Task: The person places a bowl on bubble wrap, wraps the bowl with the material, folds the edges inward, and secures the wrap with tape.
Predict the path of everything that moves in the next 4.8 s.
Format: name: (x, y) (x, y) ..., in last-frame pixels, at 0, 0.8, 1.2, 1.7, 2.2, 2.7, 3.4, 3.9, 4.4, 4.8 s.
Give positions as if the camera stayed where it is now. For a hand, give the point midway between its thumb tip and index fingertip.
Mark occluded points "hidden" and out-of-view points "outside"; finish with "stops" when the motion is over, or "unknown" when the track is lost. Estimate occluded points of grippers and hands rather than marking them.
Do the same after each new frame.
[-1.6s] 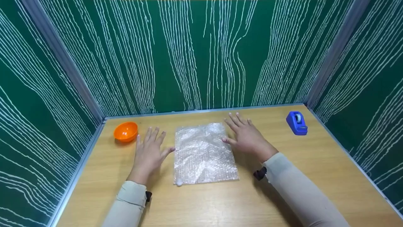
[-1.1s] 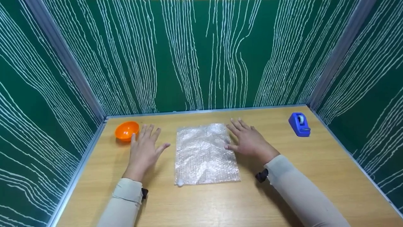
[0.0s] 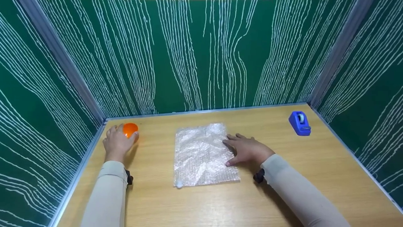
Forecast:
orange plastic bowl: (128, 131) (127, 132) (127, 132) (129, 132) (132, 130) (136, 130) (153, 129) (169, 134) (183, 140) (197, 144)
left hand: (138, 127) (132, 130) (133, 131) (135, 131) (138, 130) (143, 129) (161, 128) (178, 133) (194, 139) (206, 142)

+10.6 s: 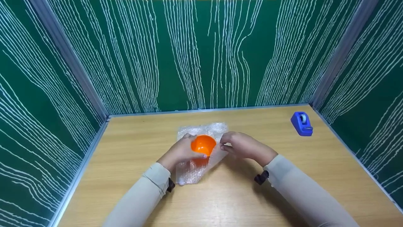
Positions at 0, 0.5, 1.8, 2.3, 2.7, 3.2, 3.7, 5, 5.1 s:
left hand: (213, 147) (209, 139) (210, 139) (210, 139) stops
right hand: (228, 148) (224, 143) (215, 138) (214, 139) (222, 131) (234, 125) (234, 127) (233, 130) (233, 130)

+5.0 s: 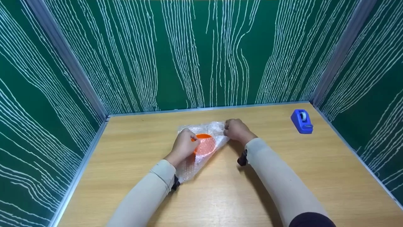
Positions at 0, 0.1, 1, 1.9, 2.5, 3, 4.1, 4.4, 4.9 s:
left hand: (206, 139) (206, 139) (206, 139) (206, 139) (206, 139) (206, 139) (206, 139) (206, 138) (188, 127)
right hand: (233, 128) (233, 128) (234, 121) (229, 116) (222, 121) (217, 130) (214, 148) (215, 150) (216, 151)

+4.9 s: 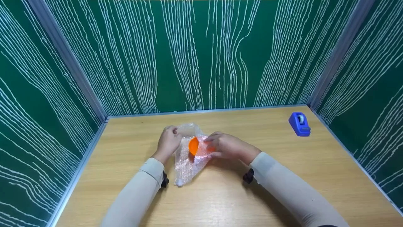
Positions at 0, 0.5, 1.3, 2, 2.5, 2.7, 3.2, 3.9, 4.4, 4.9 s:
left hand: (187, 129) (182, 131) (185, 130) (196, 129) (208, 137) (211, 142) (212, 147) (212, 148) (203, 154) (196, 171)

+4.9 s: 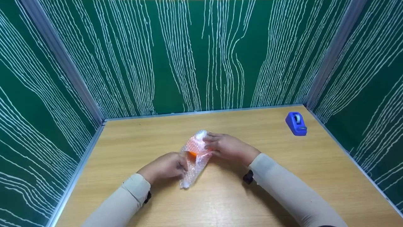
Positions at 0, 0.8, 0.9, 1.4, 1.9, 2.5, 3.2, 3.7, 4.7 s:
clear bubble wrap sheet: (196, 156) (196, 155) (196, 155) (196, 155) (198, 153) (200, 150) (200, 148) stops
left hand: (194, 172) (193, 173) (194, 171) (192, 167) (198, 167) (202, 151) (204, 141) stops
right hand: (214, 151) (215, 151) (215, 151) (214, 151) (215, 151) (215, 150) (213, 149) (214, 150) (258, 117)

